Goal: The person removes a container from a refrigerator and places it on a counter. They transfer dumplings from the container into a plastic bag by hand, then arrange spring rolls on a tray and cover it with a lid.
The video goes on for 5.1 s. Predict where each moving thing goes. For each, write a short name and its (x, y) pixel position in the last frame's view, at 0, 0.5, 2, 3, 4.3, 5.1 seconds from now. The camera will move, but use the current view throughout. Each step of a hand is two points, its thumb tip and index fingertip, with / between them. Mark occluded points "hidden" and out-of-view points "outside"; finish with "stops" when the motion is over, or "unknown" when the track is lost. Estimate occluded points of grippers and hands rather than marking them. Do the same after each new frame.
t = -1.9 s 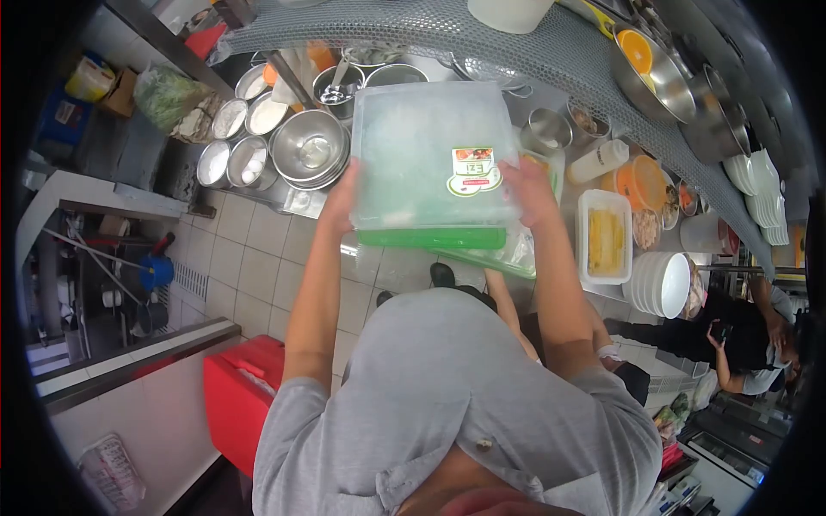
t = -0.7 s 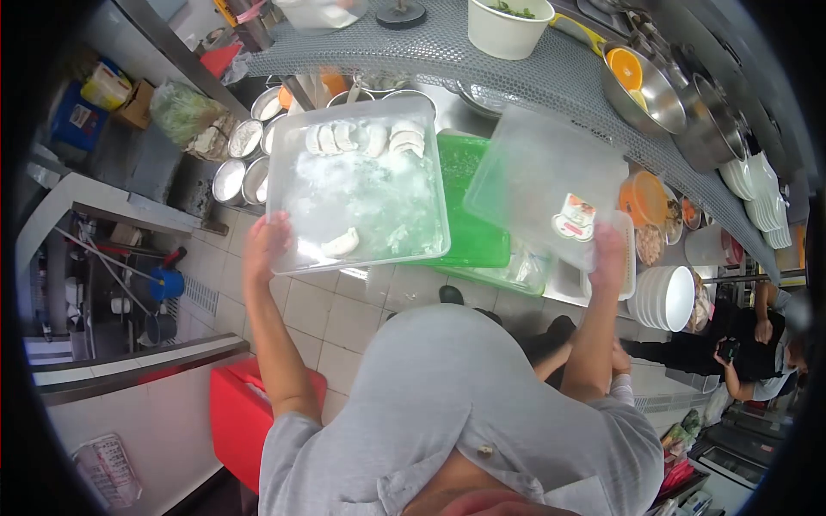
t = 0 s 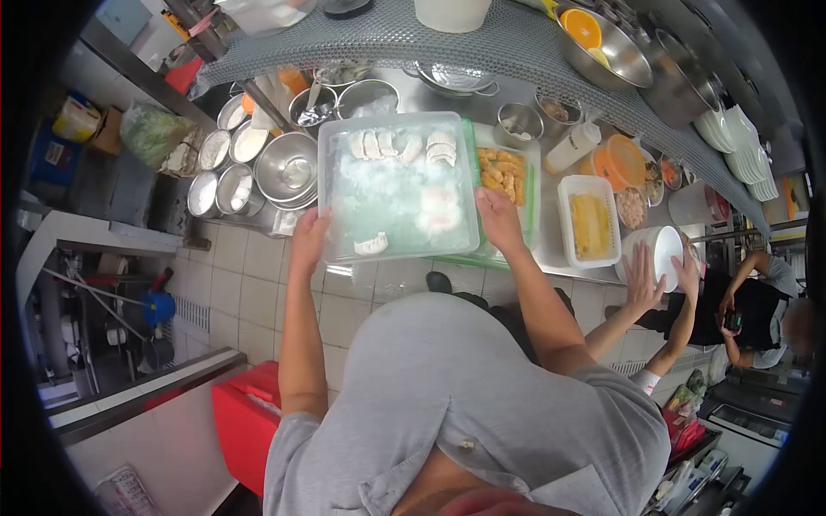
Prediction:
clear plastic dumpling container: (396, 186) (396, 186) (390, 147) (398, 154) stops
translucent lid with label: (401, 187) (398, 187) (392, 149) hidden hidden hidden
green plastic lid: (410, 191) (389, 188) (393, 145) hidden hidden hidden
white dumpling: (370, 244) (370, 244) (370, 244) (398, 195) hidden hidden
small clump of white dumplings: (441, 147) (441, 147) (441, 147) (439, 130) (381, 179) (390, 178)
left hand: (327, 216)/(329, 209) (331, 217)/(335, 210) (337, 181)/(336, 169) (398, 199)/(388, 186) (372, 149)/(381, 162) (385, 170)/(372, 171)
right hand: (478, 193)/(478, 194) (472, 204)/(479, 200) (449, 164)/(455, 158) (447, 141)/(456, 117) (383, 154)/(392, 160) (391, 177)/(405, 180)

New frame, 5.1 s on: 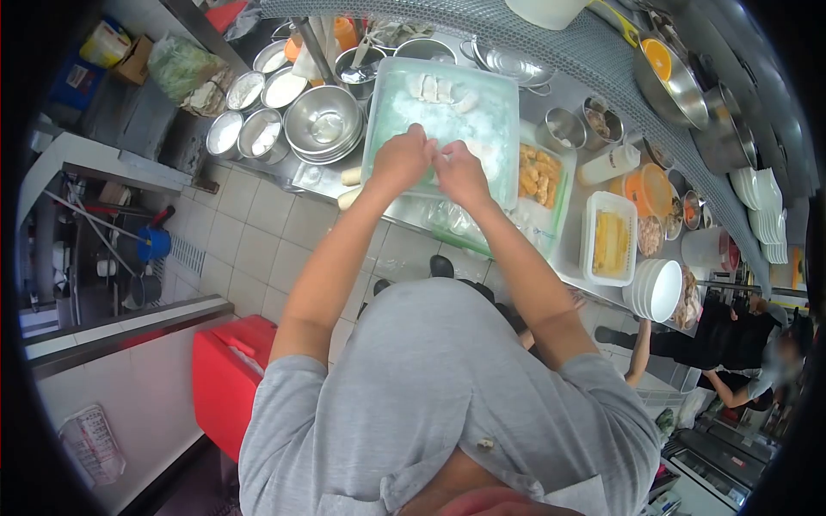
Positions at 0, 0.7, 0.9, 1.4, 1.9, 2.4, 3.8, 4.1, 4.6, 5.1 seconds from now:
small clump of white dumplings: (435, 152) (452, 180) (452, 180) (452, 180) (452, 180) (452, 180) (452, 180) (456, 181) (441, 175) (448, 181)
row of white dumplings: (431, 88) (431, 88) (440, 87) (452, 85) (435, 111) (402, 126) hidden hidden hidden hidden
left hand: (433, 143)/(417, 141) (411, 130)/(397, 114) (416, 105)/(398, 85) (439, 68)/(424, 84) (428, 86)/(434, 106) (419, 91)/(412, 109) (405, 142)/(398, 130) (411, 160)/(416, 135) (413, 170)/(415, 156) (450, 146)/(445, 126)
right hand: (436, 151)/(447, 158) (464, 122)/(478, 107) (454, 113)/(465, 87) (449, 99)/(457, 74) (457, 89)/(450, 106) (428, 92)/(425, 109) (464, 141)/(467, 135) (462, 176)/(471, 164) (443, 175)/(453, 163) (481, 145)/(491, 134)

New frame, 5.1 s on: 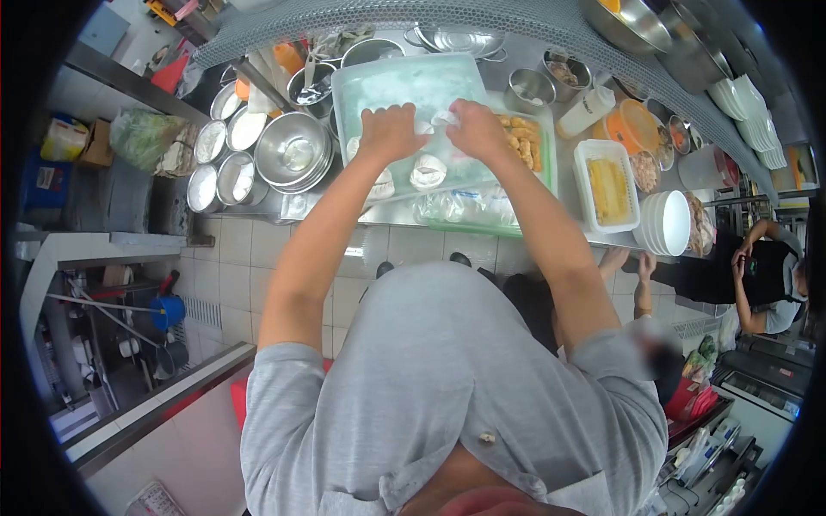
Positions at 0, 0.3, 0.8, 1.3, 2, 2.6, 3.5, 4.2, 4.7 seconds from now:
clear plastic dumpling container: (413, 123) (413, 123) (413, 123) (413, 123) (420, 126) (436, 145) (416, 119) (376, 102) (377, 102)
green plastic lid: hidden hidden hidden hidden (432, 121) (432, 121) (415, 119) (374, 98) (376, 100)
small clump of white dumplings: (427, 172) (427, 172) (432, 175) (390, 145) stops
left hand: (420, 138)/(410, 120) (447, 142)/(452, 127) (416, 183)/(420, 171) (369, 145)/(363, 127) (359, 181)/(359, 159) (360, 192)/(367, 162) (351, 154)/(351, 141) (308, 139)/(310, 135) (304, 146)/(300, 135)
right hand: (451, 128)/(458, 114) (493, 150)/(494, 142) (459, 173)/(445, 159) (518, 154)/(521, 144) (505, 167)/(499, 170) (515, 161)/(511, 160) (488, 123)/(487, 123) (446, 97)/(445, 96) (451, 104)/(452, 98)

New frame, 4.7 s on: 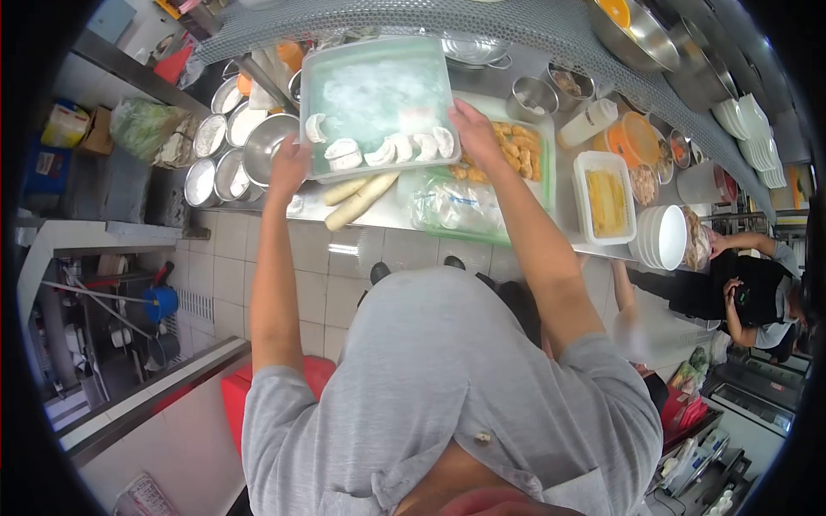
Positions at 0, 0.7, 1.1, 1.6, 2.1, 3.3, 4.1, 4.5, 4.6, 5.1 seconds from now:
clear plastic bag: (462, 204) (478, 204) (497, 197) (488, 197) (498, 197) (483, 203) (502, 194) (501, 196) (498, 197) (472, 193)
left hand: (303, 146)/(300, 134) (429, 230)/(434, 226) (436, 203)/(442, 183) (440, 212)/(443, 179) (444, 217)/(446, 187) (370, 181)/(378, 168) (441, 220)/(444, 185) (441, 218)/(448, 189) (441, 215)/(447, 188) (427, 117)/(433, 101)
right hand: (453, 110)/(455, 105) (520, 200)/(523, 200) (527, 149)/(529, 150) (514, 205)/(517, 190) (461, 221)/(466, 191) (448, 218)/(462, 202) (462, 222)/(464, 195) (450, 221)/(454, 189) (450, 220)/(453, 191) (465, 212)/(475, 184)

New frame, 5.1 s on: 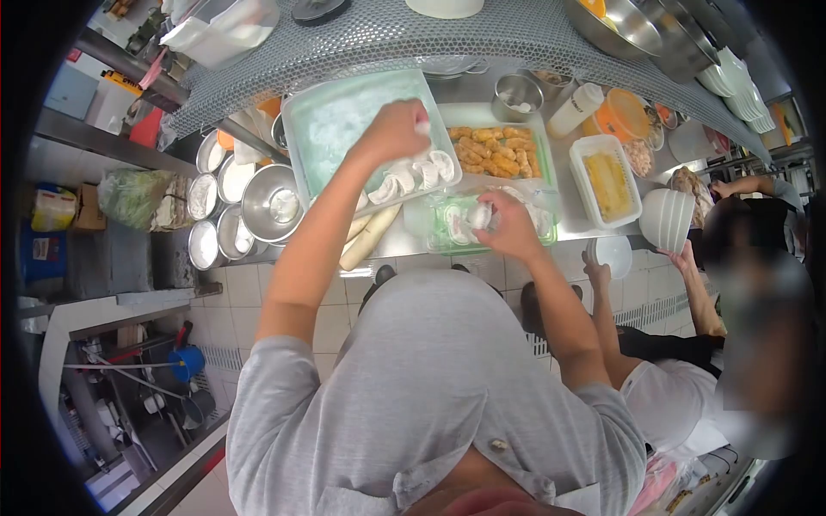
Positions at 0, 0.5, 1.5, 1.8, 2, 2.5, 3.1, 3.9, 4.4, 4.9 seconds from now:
clear plastic bag: (488, 214) (488, 214) (502, 210) (505, 206) (505, 211) (498, 216) (486, 214) (483, 214) (497, 208) (456, 221)
white dumpling: (423, 128) (405, 134) (415, 143) stops
white dumpling: (481, 215) (437, 138) (430, 137) stops
white dumpling: hidden hidden hidden hidden hidden (435, 186) (396, 144) stops
white dumpling: hidden hidden hidden hidden hidden hidden (464, 226) (382, 136) (372, 146) (372, 146)
left hand: (422, 145)/(424, 126) (413, 118)/(403, 114) (435, 204)/(441, 179) (455, 231)/(453, 207) (457, 225)/(456, 207) (428, 201)/(432, 178) (386, 133)/(372, 127) (395, 146)/(397, 126) (480, 232)/(484, 202) (474, 232)/(471, 202)
right hand: (478, 231)/(482, 201) (440, 155)/(436, 126) (480, 228)/(468, 212) (474, 228)/(467, 206) (479, 230)/(471, 211) (482, 226)/(473, 216) (466, 235)/(462, 216) (502, 216)/(507, 203) (498, 229)/(497, 206) (484, 229)/(485, 200)

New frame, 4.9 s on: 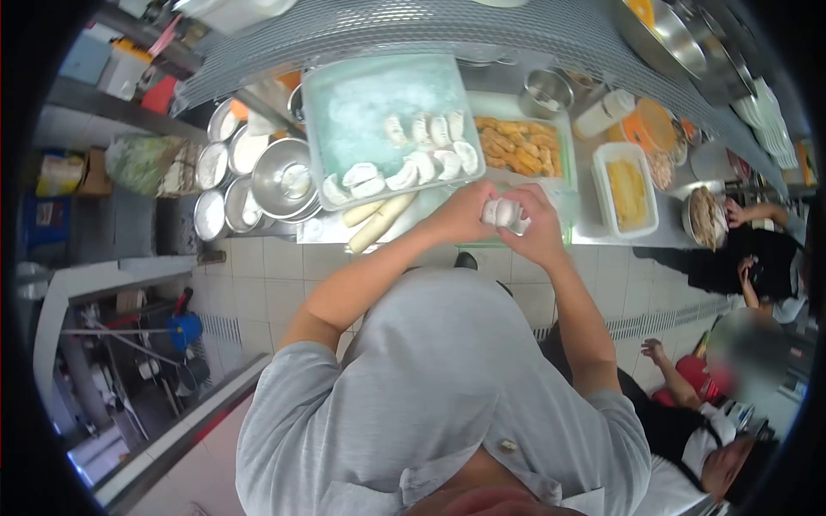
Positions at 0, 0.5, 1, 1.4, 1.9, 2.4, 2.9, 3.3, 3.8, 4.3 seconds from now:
clear plastic bag: (516, 206) (516, 206) (516, 206) (515, 208) (525, 198) (524, 203) (501, 212) (482, 213) (482, 213) (529, 203)
white dumpling: (492, 213) (352, 133) stops
white dumpling: (511, 215) (431, 145) (382, 129) (370, 135) stops
white dumpling: hidden hidden hidden hidden hidden (507, 212) (326, 141) (327, 149) stops
white dumpling: hidden hidden hidden hidden hidden (527, 220) (523, 219) (453, 150) (319, 111) (325, 116)
left hand: (492, 228)/(491, 197) (355, 147)/(345, 124) (346, 139)/(337, 118) (486, 225)/(491, 206) (518, 231)/(516, 205) (505, 226)/(506, 200) (328, 153)/(322, 129) (319, 142)/(317, 123) (306, 143)/(304, 125) (512, 231)/(524, 219)
right hand: (503, 227)/(507, 198) (429, 163)/(419, 131) (386, 136)/(374, 111) (535, 222)/(540, 210) (537, 229)/(538, 208) (527, 232)/(529, 210) (520, 228)/(522, 206) (437, 163)/(445, 137) (320, 124)/(329, 102) (557, 221)/(559, 204)

